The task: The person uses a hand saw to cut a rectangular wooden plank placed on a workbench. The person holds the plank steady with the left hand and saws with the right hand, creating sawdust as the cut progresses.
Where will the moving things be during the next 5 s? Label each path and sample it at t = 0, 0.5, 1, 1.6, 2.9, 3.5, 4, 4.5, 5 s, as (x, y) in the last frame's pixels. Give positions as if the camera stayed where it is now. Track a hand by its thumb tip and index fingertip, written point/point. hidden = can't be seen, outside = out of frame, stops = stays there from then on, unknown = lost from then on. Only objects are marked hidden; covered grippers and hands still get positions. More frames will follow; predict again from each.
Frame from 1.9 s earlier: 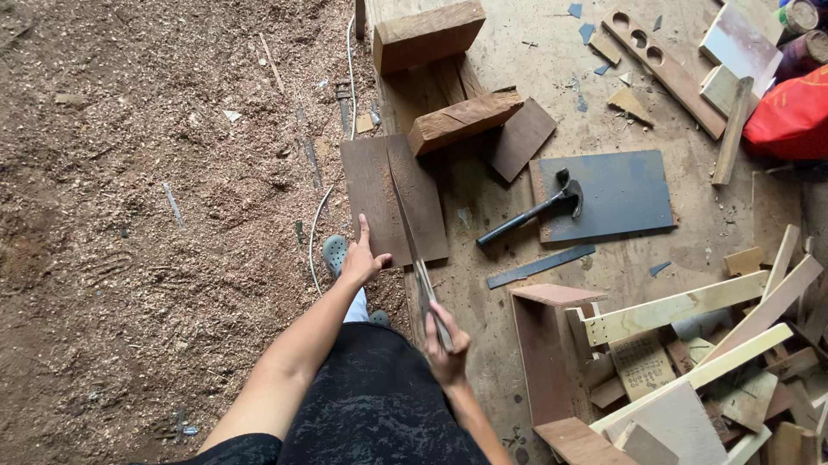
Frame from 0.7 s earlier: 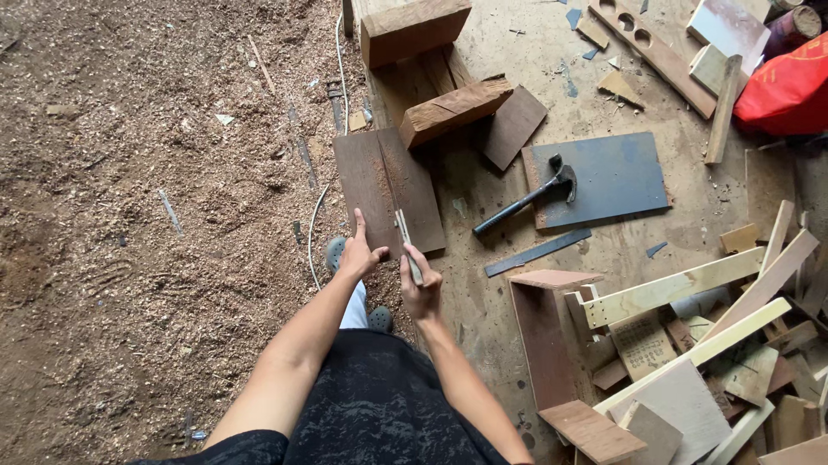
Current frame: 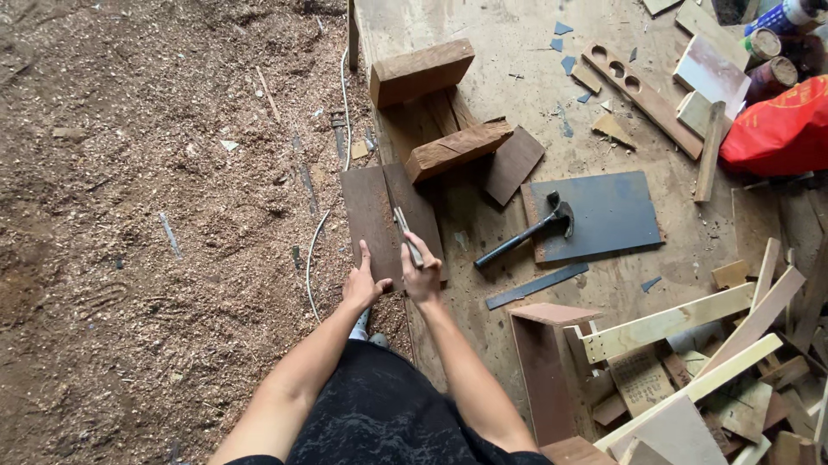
hand saw with wooden handle: (399, 216) (412, 251) (420, 279) (415, 265) (406, 243) (400, 220) (416, 278) (417, 276) (406, 226)
right hand: (405, 245)/(407, 230) (423, 296)/(423, 281) (434, 337)/(434, 320) (425, 317)/(426, 298) (414, 278)/(415, 261) (403, 247)/(406, 227) (430, 332)/(433, 307) (426, 329)/(431, 304) (415, 258)/(417, 230)

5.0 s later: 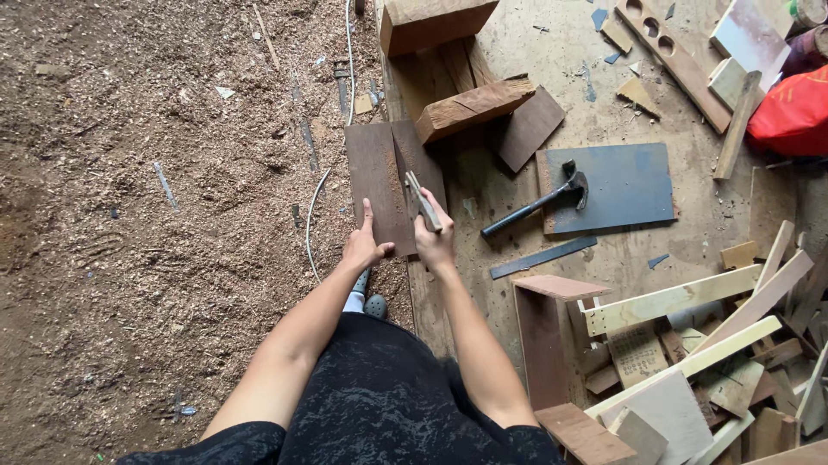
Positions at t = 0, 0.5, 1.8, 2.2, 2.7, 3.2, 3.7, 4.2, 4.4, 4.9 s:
hand saw with wooden handle: (411, 182) (425, 240) (424, 280) (413, 213) (408, 268) (418, 261) (419, 281) (413, 211) (419, 289) (413, 216)
right hand: (419, 217)/(422, 188) (438, 292)/(442, 266) (437, 342)/(442, 318) (418, 259)/(421, 237) (417, 318)/(421, 293) (428, 322)/(430, 300) (432, 354)/(436, 329) (420, 265)/(415, 254) (426, 358)/(428, 340) (422, 266)/(417, 263)

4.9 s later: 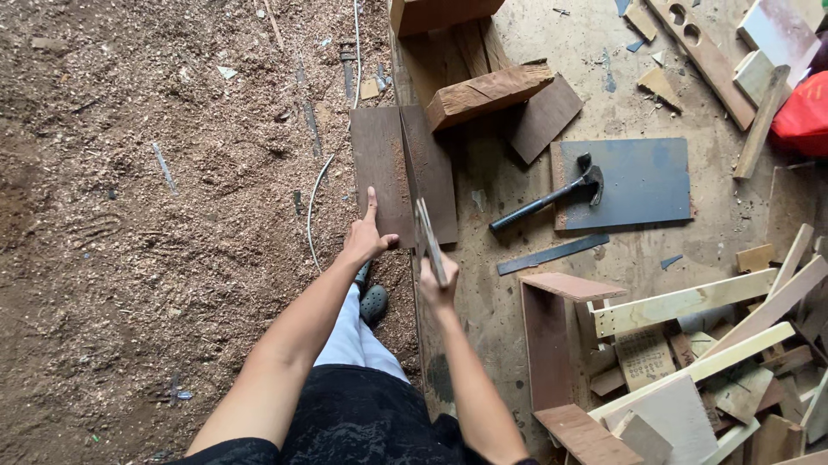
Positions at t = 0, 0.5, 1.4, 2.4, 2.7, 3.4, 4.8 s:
hand saw with wooden handle: (419, 207) (422, 192) (412, 169) (428, 295) (417, 192) (417, 162) (413, 165)
left hand: (396, 239)/(367, 185) (397, 239)/(368, 185) (397, 240)/(366, 187) (395, 243)/(366, 189) (398, 242)/(368, 189) (392, 216)/(344, 190) (392, 196)/(370, 147)
right hand: (427, 259)/(421, 255) (428, 250)/(423, 236) (422, 206)/(421, 203) (435, 376)/(434, 383) (426, 245)/(425, 250) (420, 197)/(421, 207) (416, 201)/(416, 217)

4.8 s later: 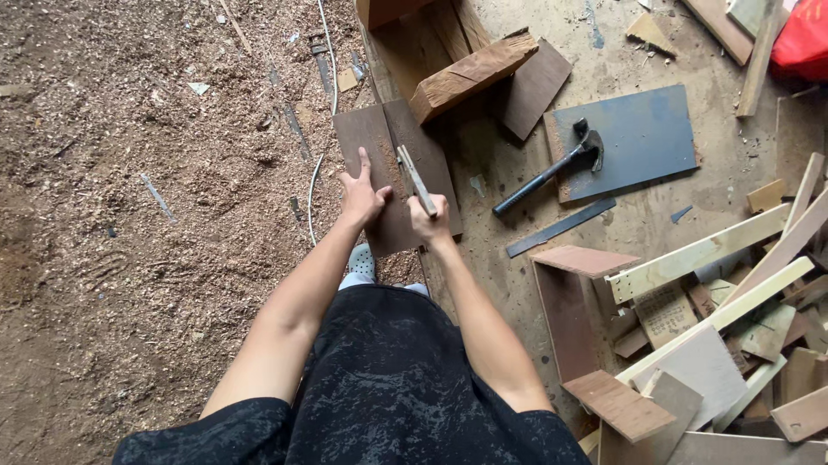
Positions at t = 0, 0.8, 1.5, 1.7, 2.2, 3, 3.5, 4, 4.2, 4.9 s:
hand saw with wooden handle: (405, 158) (402, 170) (403, 177) (433, 262) (406, 196) (424, 237) (400, 180) (421, 215) (405, 161) (403, 178)
right hand: (413, 194)/(417, 209) (413, 214)/(415, 232) (416, 224)/(414, 239) (454, 339)/(460, 353) (418, 251)/(423, 264) (437, 305)/(441, 316) (411, 226)/(413, 239) (442, 270)/(439, 281) (418, 202)/(418, 215) (418, 229)/(418, 242)

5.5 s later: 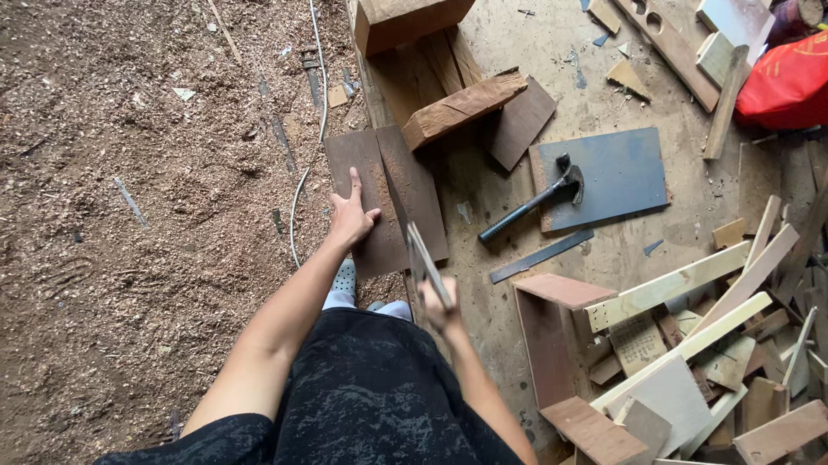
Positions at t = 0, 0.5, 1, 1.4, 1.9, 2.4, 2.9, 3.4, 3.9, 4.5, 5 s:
hand saw with wooden handle: (410, 229) (423, 282) (406, 189) (401, 191) (432, 287) (414, 247) (403, 189) (417, 272) (418, 291) (407, 260) (394, 196)
left hand: (379, 213)/(350, 167) (377, 212)/(347, 165) (383, 210)/(348, 167) (376, 197)/(359, 202) (376, 196)/(360, 202) (376, 198)/(355, 202) (373, 199)/(355, 205) (371, 200)/(354, 206) stops
right hand: (421, 283)/(420, 298) (437, 359)/(441, 371) (413, 233)/(416, 248) (400, 237)/(408, 246) (459, 363)/(461, 381) (424, 308)/(428, 320) (412, 231)/(405, 242) (431, 345)/(434, 358) (430, 371)/(433, 390) (413, 320)/(417, 334) (401, 239)/(401, 251)

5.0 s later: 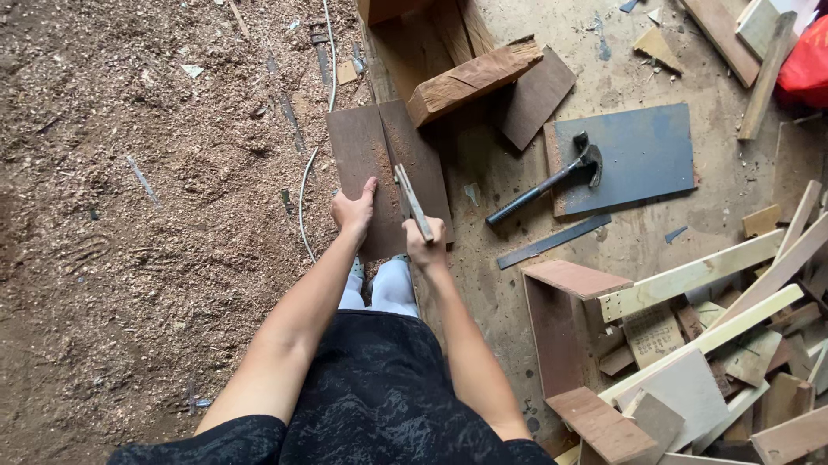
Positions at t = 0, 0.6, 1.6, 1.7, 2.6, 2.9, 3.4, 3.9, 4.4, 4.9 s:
hand saw with wooden handle: (401, 177) (414, 212) (419, 219) (420, 221) (409, 174) (429, 245) (413, 180) (419, 202) (437, 284) (418, 206)
left hand: (373, 180)/(357, 188) (375, 180)/(362, 186) (385, 190)/(356, 162) (388, 190)/(356, 158) (402, 228)/(357, 154) stops
right hand: (408, 222)/(408, 234) (423, 264)/(424, 276) (429, 280)/(444, 265) (432, 279)/(450, 257) (428, 218)/(424, 187) (458, 319)/(455, 284) (432, 225)/(429, 193) (437, 252)/(431, 218) (464, 368)/(462, 331) (433, 263)/(432, 228)

